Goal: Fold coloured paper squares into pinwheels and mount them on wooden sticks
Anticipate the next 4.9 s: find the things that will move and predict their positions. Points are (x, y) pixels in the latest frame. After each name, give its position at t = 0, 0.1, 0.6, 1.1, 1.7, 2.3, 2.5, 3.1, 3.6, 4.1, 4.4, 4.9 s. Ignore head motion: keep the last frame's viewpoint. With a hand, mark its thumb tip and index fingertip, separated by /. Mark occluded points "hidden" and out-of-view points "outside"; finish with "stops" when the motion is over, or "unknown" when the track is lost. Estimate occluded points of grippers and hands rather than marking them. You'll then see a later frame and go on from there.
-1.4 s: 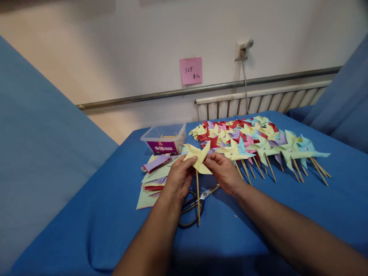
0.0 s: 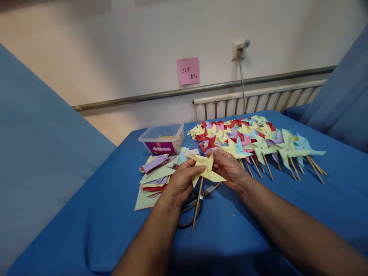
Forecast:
yellow paper pinwheel on a wooden stick: (206, 168) (206, 169) (197, 160) (197, 161) (197, 161) (196, 160) (197, 160) (202, 162) (204, 159) (204, 160) (203, 162) (197, 160)
left hand: (209, 168)/(207, 161) (209, 168)/(207, 162) (200, 161)/(198, 158) (199, 160)/(197, 157) (200, 160)/(197, 155) (199, 160)/(199, 155) (202, 161)/(200, 155) (203, 160)/(202, 159) (202, 158)/(204, 159) (204, 161)/(204, 159) (205, 162)/(204, 158) (199, 159)/(197, 156)
right hand: (212, 151)/(209, 155) (212, 151)/(210, 156) (206, 160)/(208, 151) (197, 170)/(203, 156) (201, 165)/(203, 158) (205, 162)/(204, 159) (207, 158)/(206, 158) (203, 161)/(206, 162) (206, 158)/(204, 156) (205, 160)/(204, 159) (209, 155)/(207, 156) (198, 170)/(204, 146)

